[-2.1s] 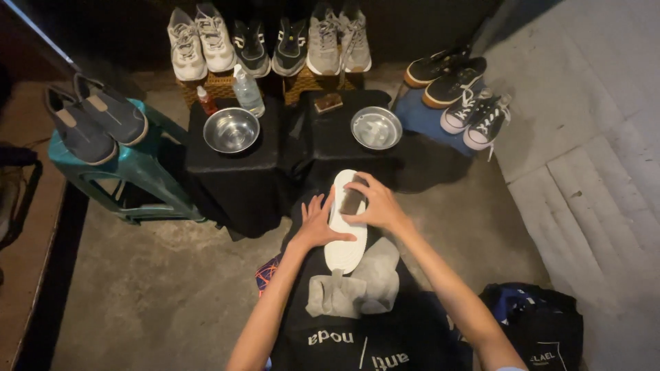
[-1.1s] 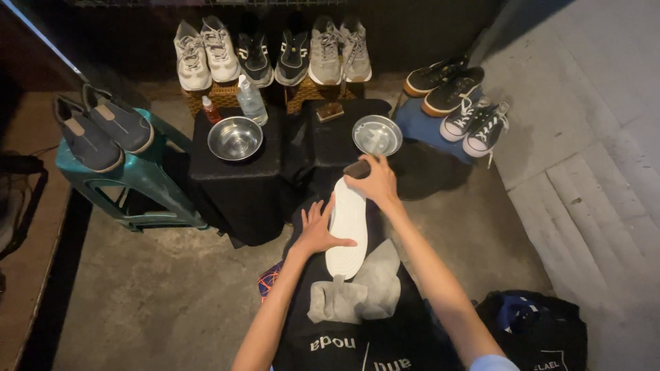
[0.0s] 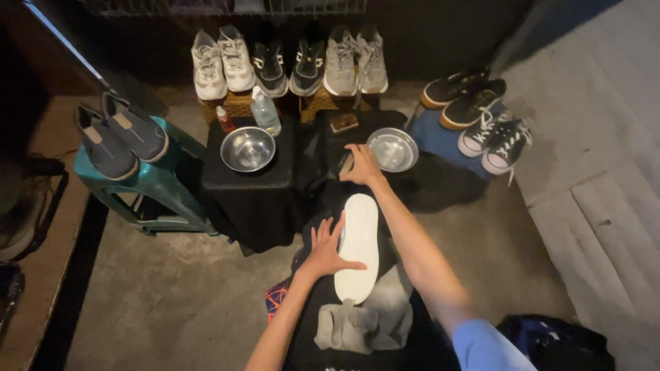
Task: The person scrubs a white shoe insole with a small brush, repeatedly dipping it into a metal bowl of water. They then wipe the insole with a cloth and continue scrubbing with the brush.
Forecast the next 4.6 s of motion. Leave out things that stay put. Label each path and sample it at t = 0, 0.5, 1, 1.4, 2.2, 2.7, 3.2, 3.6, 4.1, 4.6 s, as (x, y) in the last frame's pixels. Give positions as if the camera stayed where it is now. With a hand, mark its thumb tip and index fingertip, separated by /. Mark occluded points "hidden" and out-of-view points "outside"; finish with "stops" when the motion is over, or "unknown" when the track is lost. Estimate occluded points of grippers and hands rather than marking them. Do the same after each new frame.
grey cloth: (366, 317) (366, 317) (374, 312) (368, 204) (371, 255) (367, 254) (360, 198) (363, 236) (359, 211) (351, 202)
left hand: (366, 268)/(343, 214) (367, 270)/(345, 214) (361, 271)/(342, 213) (368, 261)/(341, 212) (355, 251)/(360, 234) (348, 247)/(346, 226) (361, 248)/(336, 218) (363, 252)/(333, 217) (364, 252)/(336, 213) (364, 256)/(334, 211)
right hand: (338, 181)/(346, 147) (344, 171)/(360, 150) (355, 345)/(342, 329) (362, 207)/(374, 185) (362, 270)/(362, 246) (351, 267)/(355, 248) (353, 200)/(359, 190) (355, 245)/(362, 233) (350, 221)/(358, 210) (342, 207)/(341, 195)

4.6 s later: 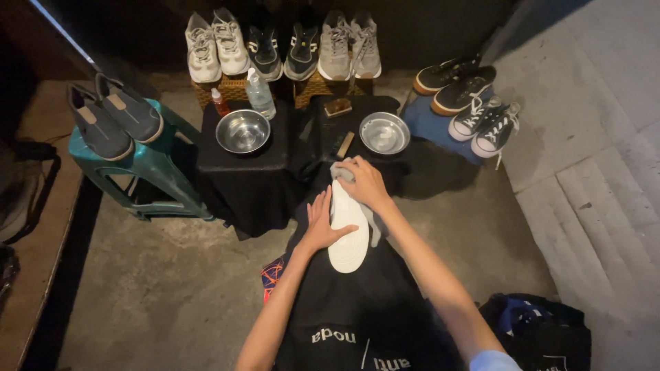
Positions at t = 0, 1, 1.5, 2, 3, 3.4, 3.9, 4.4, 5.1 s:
grey cloth: (346, 176) (357, 215) (347, 206) (366, 220) (352, 198) (356, 230) (359, 187) (360, 179) (355, 176)
left hand: (359, 226)/(330, 184) (361, 238)/(336, 182) (362, 238)/(333, 183) (362, 239)/(338, 183) (361, 246)/(337, 184) stops
right hand: (338, 180)/(337, 168) (349, 221)/(350, 212) (336, 209)/(339, 201) (356, 224)/(359, 216) (341, 201)/(345, 194) (347, 237)/(350, 231) (349, 189)/(359, 182) (349, 181)/(360, 164) (346, 174)/(351, 167)

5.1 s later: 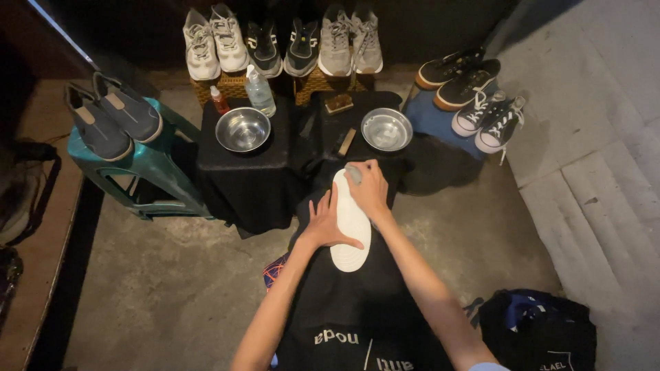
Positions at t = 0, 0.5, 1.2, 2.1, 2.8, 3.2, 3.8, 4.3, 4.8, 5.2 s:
grey cloth: (355, 176) (351, 184) (349, 180) (358, 179) (366, 182) (358, 221) (363, 199) (362, 195) (348, 182) (348, 209)
right hand: (345, 175)/(350, 167) (344, 188)/(347, 178) (340, 184)/(344, 174) (352, 182)/(358, 177) (360, 181)/(366, 179) (351, 225)/(352, 217) (357, 204)/(356, 197) (360, 204)/(358, 196) (343, 189)/(344, 176) (344, 216)/(341, 206)

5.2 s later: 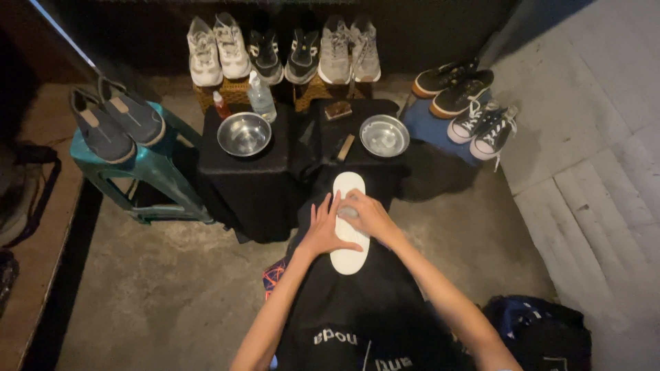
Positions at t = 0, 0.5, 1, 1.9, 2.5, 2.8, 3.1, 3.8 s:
small dark scrubbing brush: (343, 147) (343, 147) (343, 147) (343, 147) (344, 145) (345, 137) (388, 129) (393, 123)
grey cloth: (349, 212) (344, 185) (373, 258) (359, 291) stops
left hand: (363, 251)/(338, 190) (364, 246)/(327, 188) (343, 234)/(322, 179) (359, 202)/(346, 174) (354, 206)/(345, 180) (354, 207)/(344, 182) (354, 210)/(343, 184) (355, 218)/(343, 188)
right hand: (345, 219)/(342, 210) (339, 192)/(342, 185) (361, 274)/(363, 268) (355, 153)/(359, 143) (341, 161)/(346, 131) (339, 152)/(348, 124) (378, 137)/(395, 116) (381, 131)/(401, 115)

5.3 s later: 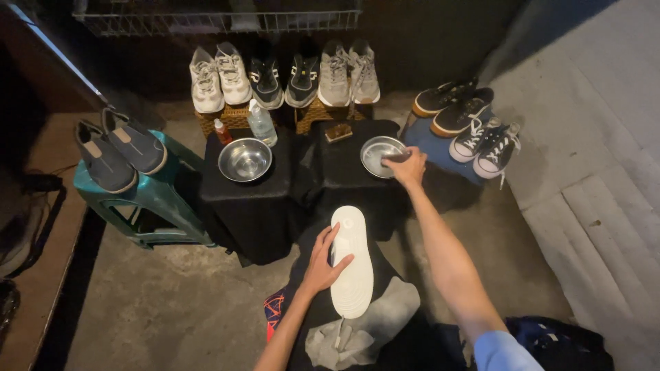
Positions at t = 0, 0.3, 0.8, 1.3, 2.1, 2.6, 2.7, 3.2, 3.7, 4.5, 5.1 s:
small dark scrubbing brush: (396, 158) (408, 156) (366, 246) (361, 213) (347, 234) (349, 238) (348, 208) (343, 203) (344, 204) (352, 213) (347, 204)
right hand: (384, 161)/(406, 149) (395, 155)/(418, 150) (356, 266)/(366, 227) (352, 230)/(363, 193) (340, 256)/(341, 218) (354, 260)/(338, 219) (346, 231)/(341, 188) (339, 228)/(338, 183) (338, 228)/(339, 185) (346, 236)/(348, 194) (341, 225)/(346, 185)

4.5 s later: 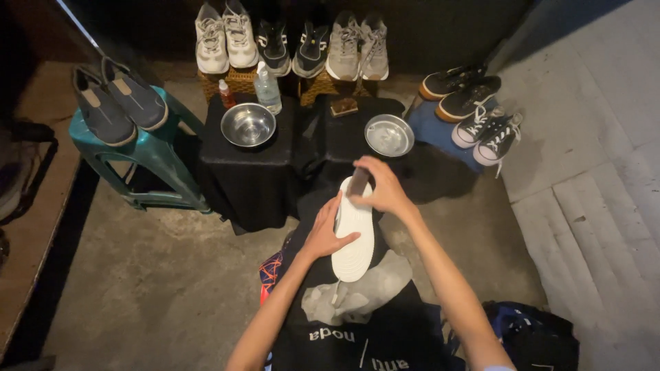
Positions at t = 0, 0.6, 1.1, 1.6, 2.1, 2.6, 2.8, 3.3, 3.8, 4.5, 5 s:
small dark scrubbing brush: (358, 182) (354, 173) (355, 184) (362, 202) (368, 213) (366, 192) (369, 214) (365, 204) (366, 180) (364, 196) (359, 173)
right hand: (350, 204)/(355, 164) (345, 193)/(353, 154) (348, 205)/(353, 161) (355, 224)/(361, 183) (359, 232)/(371, 198) (356, 206)/(368, 176) (360, 231)/(370, 199) (354, 222)/(362, 191) (354, 192)/(365, 163) (351, 210)/(363, 183) (350, 186)/(358, 157)

